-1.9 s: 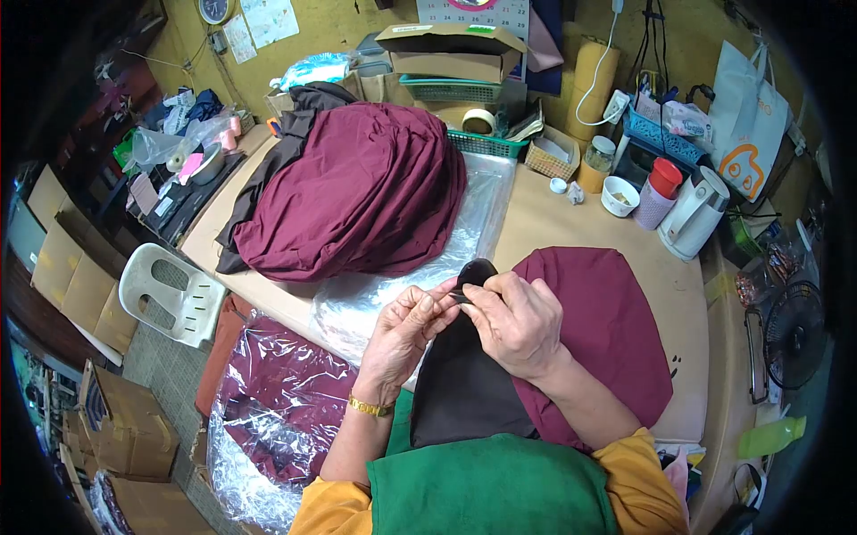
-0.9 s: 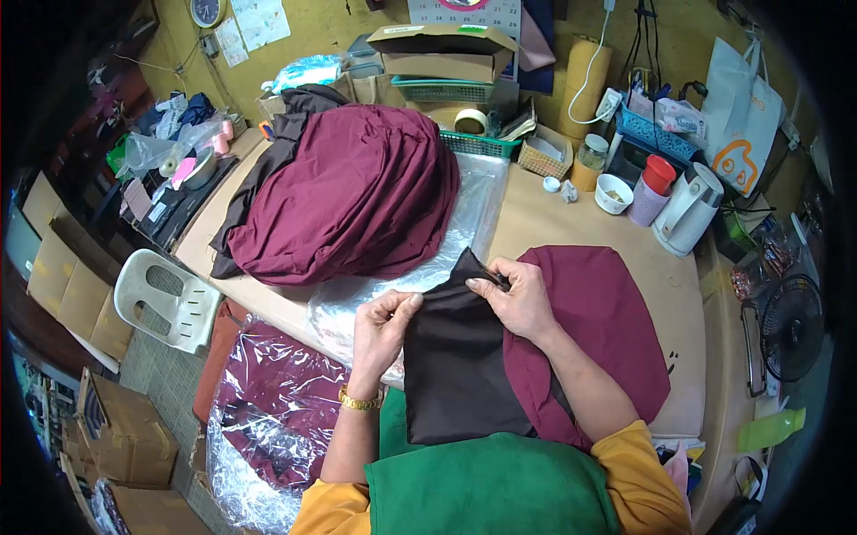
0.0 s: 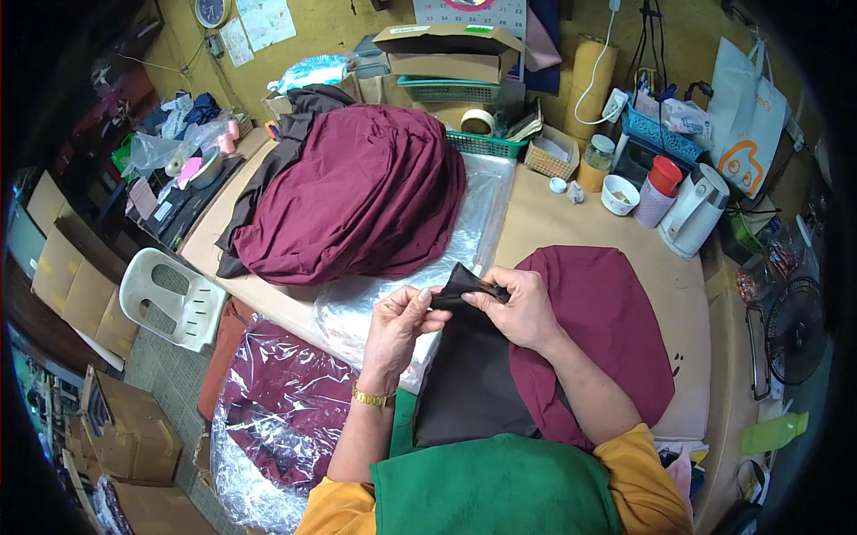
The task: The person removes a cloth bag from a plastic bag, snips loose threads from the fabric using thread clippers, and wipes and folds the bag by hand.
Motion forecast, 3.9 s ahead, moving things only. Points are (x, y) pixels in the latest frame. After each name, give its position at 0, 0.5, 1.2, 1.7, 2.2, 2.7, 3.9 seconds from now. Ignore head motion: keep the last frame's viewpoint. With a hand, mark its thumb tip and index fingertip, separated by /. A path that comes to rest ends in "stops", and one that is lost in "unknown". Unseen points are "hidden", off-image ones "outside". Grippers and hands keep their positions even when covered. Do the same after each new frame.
maroon cloth bag with black lining: (540, 350) (548, 342) (540, 346) (553, 309) (553, 298) (556, 307) (569, 302)
black thread clippers: (495, 290) (458, 304) hidden hidden hidden hidden (505, 281)
left hand: (423, 290)/(431, 303) (408, 293)/(420, 307) (387, 290)/(405, 306) (434, 343)/(431, 355) (447, 398)/(431, 415) (458, 312)/(438, 301) (486, 356)/(472, 336)
right hand: (467, 295)/(482, 296) (463, 318)/(468, 293) (505, 261)/(504, 265) (516, 310)/(509, 282) (508, 328)/(484, 308) (504, 334)/(497, 318) (494, 284)/(508, 266)

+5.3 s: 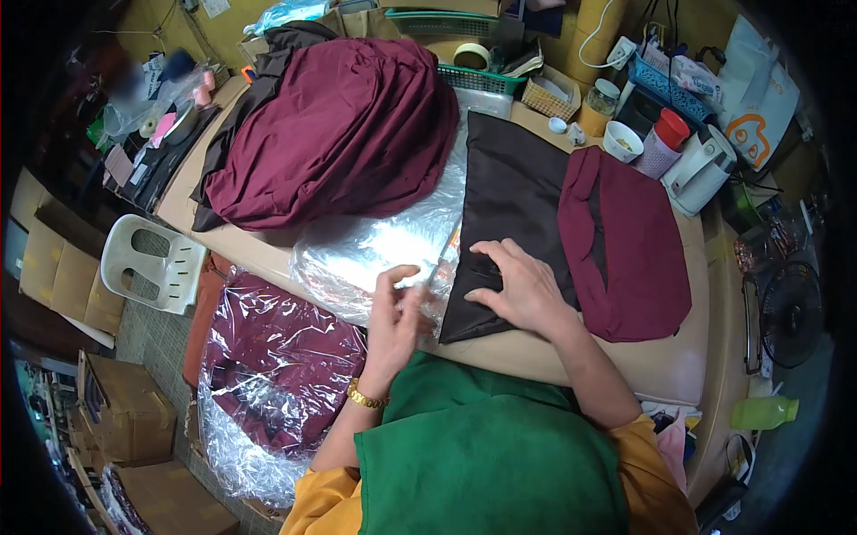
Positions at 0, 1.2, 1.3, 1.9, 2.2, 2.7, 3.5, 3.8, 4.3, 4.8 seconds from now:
black thread clippers: (487, 269) (457, 311) (455, 308) (491, 280) (496, 294) (477, 300) (461, 307) (481, 309) (494, 308) (488, 281)
left hand: (412, 282)/(417, 283) (396, 296)/(410, 308) (397, 296)/(411, 309) (449, 321)/(447, 324) (431, 310)/(434, 323) (424, 302)/(437, 318) (428, 310)/(436, 324) (436, 311)/(448, 327) (420, 298)/(431, 307) (415, 331)/(411, 318)
right hand: (481, 285)/(488, 255) (456, 320)/(461, 304) (456, 317)/(459, 302) (468, 300)/(476, 270) (470, 300)/(479, 298) (476, 311)/(482, 285) (475, 310)/(486, 319) (481, 317)/(487, 294) (490, 309)/(492, 297) (482, 282)/(487, 278)

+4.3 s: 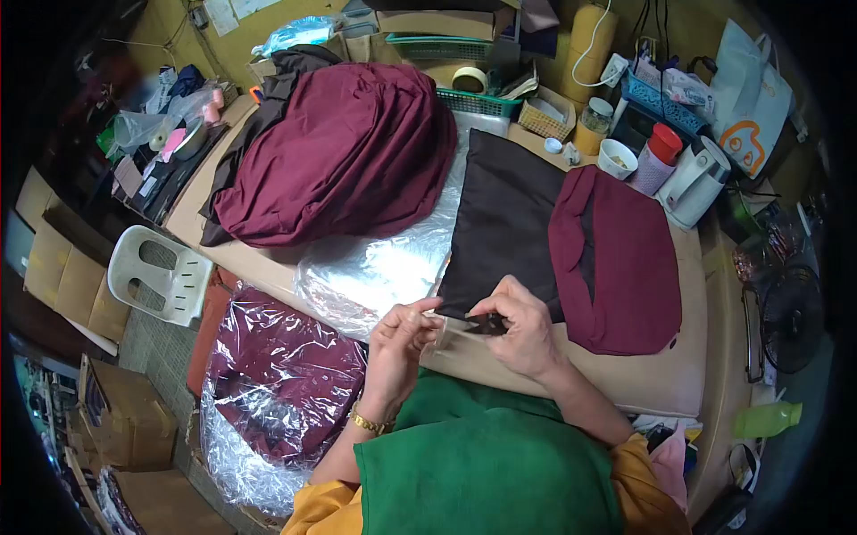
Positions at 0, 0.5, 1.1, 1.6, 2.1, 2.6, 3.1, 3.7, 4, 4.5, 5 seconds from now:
maroon cloth bag with black lining: (562, 251) (556, 256) (554, 254) (556, 256) (554, 255) (554, 257) (571, 242) (576, 240) (564, 251) (530, 291) (505, 304)
black thread clippers: (485, 322) (483, 298) (464, 314) (440, 328) (442, 327) (492, 299) (549, 257) (557, 249) hidden hidden hidden
left hand: (414, 312)/(425, 321) (411, 345)/(408, 333) (421, 327)/(422, 336) (422, 326)/(423, 335) (424, 325)/(424, 335) (403, 310)/(413, 320) (442, 331)/(439, 333) (489, 409)/(505, 363) (427, 311)/(463, 323) (373, 376)/(361, 381) (360, 386)/(350, 387)
right hand: (481, 323)/(483, 312) (476, 299)/(481, 295) (463, 322)/(468, 301) (452, 334)/(447, 319) (458, 328)/(454, 319) (471, 310)/(478, 300) (534, 252)/(523, 252) (544, 248)/(526, 250) (500, 316)/(485, 316) (519, 307)/(508, 296) (486, 161)/(503, 159)

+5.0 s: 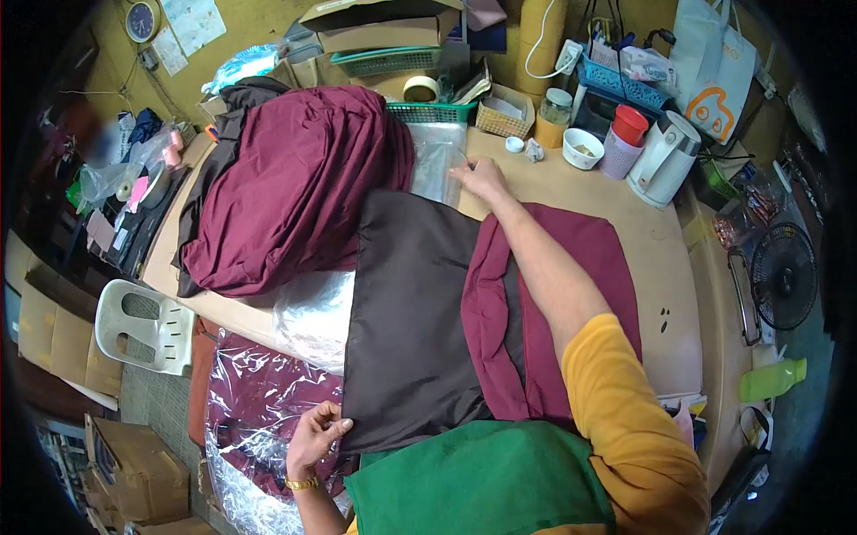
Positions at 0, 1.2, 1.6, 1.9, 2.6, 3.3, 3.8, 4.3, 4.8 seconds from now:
maroon cloth bag with black lining: (485, 318) (422, 267) (429, 265) (435, 269) (435, 270) (429, 268) (408, 293) (443, 332) (513, 136)
left hand: (354, 421)/(345, 423) (474, 417)/(469, 400) (464, 376)/(470, 354) (471, 364)/(476, 347) (426, 345)/(443, 330) (418, 361)/(439, 338) (210, 301)/(233, 270) (334, 246)/(356, 229) (299, 235)/(296, 203)
right hand: (447, 172)/(465, 167) (544, 190)/(522, 196) (548, 240)/(560, 231) (568, 402)/(567, 396) (536, 360)/(543, 358) (617, 321)/(618, 306) (545, 161)/(558, 155) (370, 264)/(356, 228) (722, 107)/(704, 58)

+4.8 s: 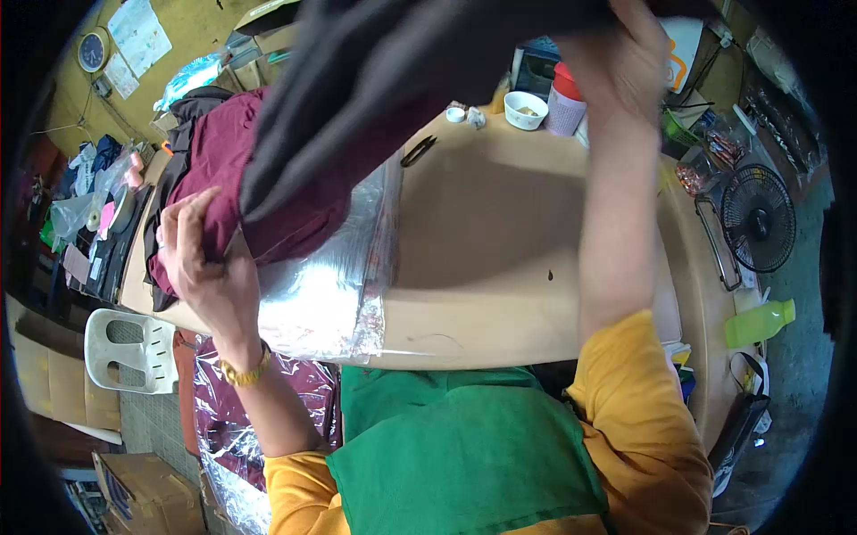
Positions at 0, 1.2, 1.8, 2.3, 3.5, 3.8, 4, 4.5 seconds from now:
maroon cloth bag with black lining: (388, 94) (412, 233) (460, 277) (452, 236) (430, 235) (431, 234) (430, 234) (431, 245)
left hand: (229, 223)/(220, 193) (379, 243)/(380, 231) (405, 248)/(394, 261) (495, 345)/(495, 338) (429, 273)/(402, 250) (402, 278)/(385, 274) (382, 271)/(372, 261) (424, 309)/(411, 295)
right hand: (611, 15)/outside (478, 328)/(467, 293) (416, 301)/(398, 262) (397, 236)/(387, 191) (483, 237)/(477, 209) (475, 272)/(467, 266) (464, 280)/(455, 266) (458, 289)/(455, 275)

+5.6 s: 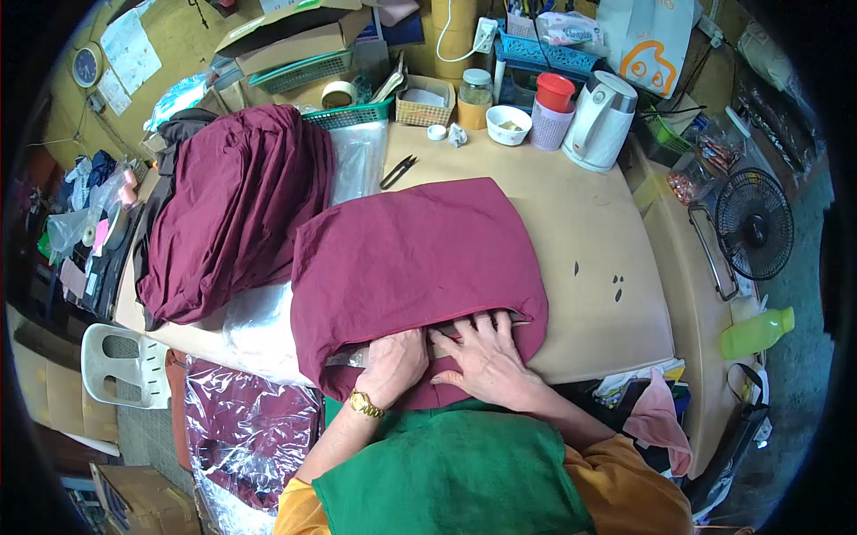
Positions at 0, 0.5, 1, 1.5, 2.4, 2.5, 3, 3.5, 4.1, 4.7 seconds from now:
maroon cloth bag with black lining: (419, 270) (420, 266) (432, 267) (421, 232) (440, 246) (442, 245) (447, 252) (419, 264) (422, 288) (376, 246)
left hand: (419, 338)/(416, 322) (427, 273)/(423, 252) (390, 331)/(371, 309) (408, 347)/(396, 309) (386, 336)/(373, 343) (385, 341)/(373, 346) (383, 351)/(373, 359) (328, 360)/(324, 369) (298, 268)/(297, 269) (473, 334)/(456, 302)
right hand: (436, 379)/(431, 330) (435, 386)/(421, 337) (483, 297)/(509, 265) (467, 323)/(466, 292) (397, 346)/(399, 332) (394, 343)/(396, 332) (400, 349)/(400, 347) (542, 254)/(546, 256) (476, 193)/(475, 194) (493, 219)/(500, 240)

